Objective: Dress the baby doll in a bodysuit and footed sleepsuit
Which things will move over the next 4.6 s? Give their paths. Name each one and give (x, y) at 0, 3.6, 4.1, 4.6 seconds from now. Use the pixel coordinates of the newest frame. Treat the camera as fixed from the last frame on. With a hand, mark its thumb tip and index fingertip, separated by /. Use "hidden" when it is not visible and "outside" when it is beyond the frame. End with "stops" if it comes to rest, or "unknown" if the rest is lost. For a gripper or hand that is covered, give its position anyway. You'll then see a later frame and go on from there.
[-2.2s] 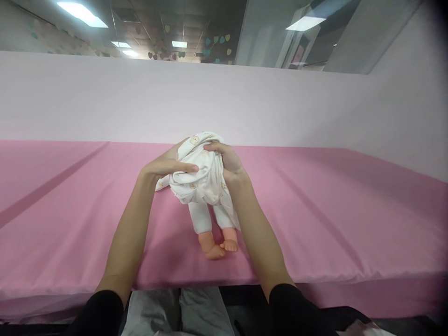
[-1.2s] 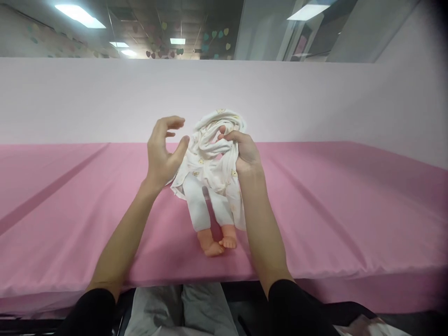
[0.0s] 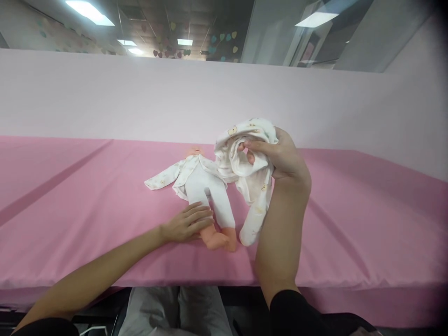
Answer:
white patterned baby pants: (249, 166) (207, 185) (209, 191) (205, 199)
left hand: (206, 239)/(213, 222) (182, 166)/(190, 159) (184, 174)/(183, 175) (179, 170)/(181, 163)
right hand: (241, 145)/(250, 139) (215, 154)/(209, 155) (216, 170)/(212, 171) (210, 196)/(200, 194)

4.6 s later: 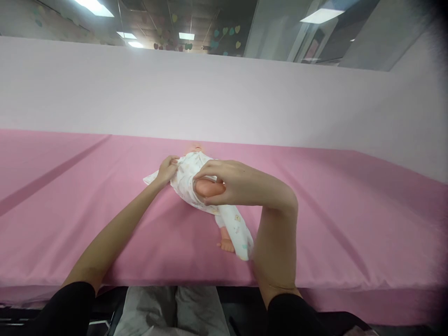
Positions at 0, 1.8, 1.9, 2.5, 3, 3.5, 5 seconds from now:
white patterned baby pants: (204, 197) (218, 215) (204, 187) (204, 200) (208, 203) (208, 203) (204, 197)
left hand: (178, 167)/(180, 159) (179, 181)/(176, 185) (183, 178)/(182, 183) (203, 184)/(201, 181) (207, 183)/(211, 175) (205, 176)/(206, 166) (201, 175)/(194, 178)
right hand: (210, 195)/(200, 193) (188, 213)/(182, 208) (179, 221)/(175, 219) (159, 244)/(156, 245) (208, 182)/(208, 176) (205, 183)/(197, 168) (197, 166)/(195, 166)

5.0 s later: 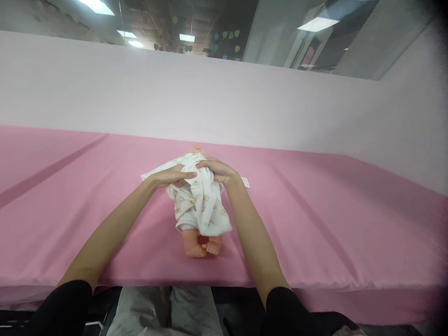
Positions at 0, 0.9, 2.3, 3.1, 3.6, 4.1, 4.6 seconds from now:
white patterned baby pants: (200, 198) (197, 194) (192, 194) (193, 190) (199, 194) (199, 196) (196, 197)
left hand: (197, 176)/(191, 179) (195, 182)/(196, 174) (194, 170)/(198, 166) (197, 169)/(198, 166) (201, 185)/(208, 181) (203, 191)/(209, 177) (190, 181)/(198, 180)
right hand: (194, 167)/(193, 167) (198, 183)/(194, 176) (191, 174)/(187, 169) (193, 178)/(189, 168) (207, 183)/(204, 177) (205, 186)/(209, 184) (208, 190)/(207, 184)

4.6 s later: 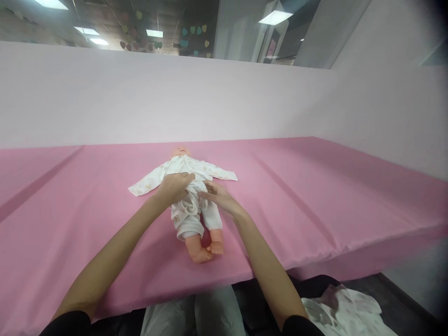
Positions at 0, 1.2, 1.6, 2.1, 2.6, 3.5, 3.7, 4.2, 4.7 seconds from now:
white patterned baby pants: (190, 203) (194, 212) (191, 212) (186, 211) (189, 208) (192, 208) stops
baby doll in white top: (191, 183) (190, 187) (179, 185) (178, 179) (178, 179) (180, 183) stops
left hand: (181, 188)/(189, 185) (191, 204)/(196, 205) (189, 198)/(206, 190) (186, 191)/(204, 187) (184, 193)/(205, 190) (195, 193)/(208, 187) (198, 195)/(208, 191) (198, 195)/(202, 196) (201, 194)/(203, 187)
right hand: (200, 195)/(198, 188) (212, 182)/(214, 173) (211, 191)/(203, 180) (198, 201)/(204, 181) (202, 200)/(201, 191) (201, 196)/(205, 192) (204, 196)/(205, 191) (206, 199)/(205, 189) (212, 197)/(211, 186)

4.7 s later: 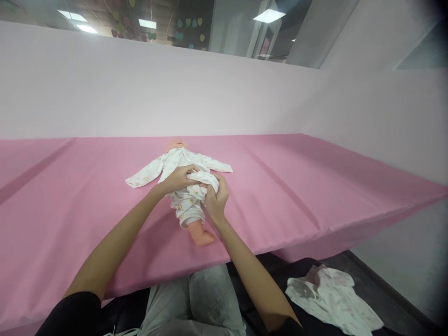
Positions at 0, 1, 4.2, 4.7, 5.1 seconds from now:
left hand: (200, 182)/(202, 176) (201, 186)/(210, 184) (212, 218)/(216, 214) (207, 214)/(208, 209) (206, 217)/(204, 213)
right hand: (211, 185)/(210, 175) (217, 184)/(217, 177) (215, 200)/(216, 199) (211, 201)/(212, 197) (213, 198)/(215, 199)

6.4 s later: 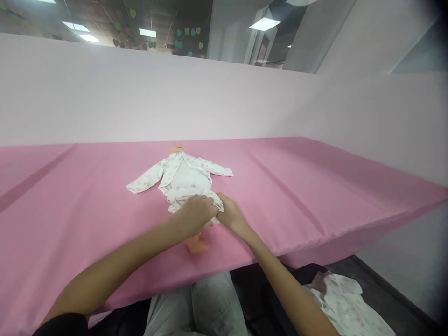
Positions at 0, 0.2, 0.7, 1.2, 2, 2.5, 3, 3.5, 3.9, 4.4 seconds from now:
white patterned baby pants: (189, 199) (194, 214) (196, 207) (194, 205) (194, 208) (194, 208) (198, 205) (202, 207) (202, 206) (198, 199)
left hand: (211, 218)/(207, 218) (207, 194)/(200, 200) (195, 196)/(187, 200) (192, 190)/(191, 185) (189, 190)/(181, 193) (192, 188)/(184, 191) (194, 191)/(178, 191) (182, 195)/(169, 192) (179, 195)/(166, 192) (180, 181)/(167, 181)
right hand: (214, 208)/(211, 202) (217, 213)/(211, 206) (203, 201)/(204, 203) (189, 184)/(196, 189) (197, 194)/(206, 192) (192, 194)/(193, 194) (201, 187)/(198, 183) (208, 191)/(211, 196) (210, 186)/(208, 187) (204, 176)/(208, 180)

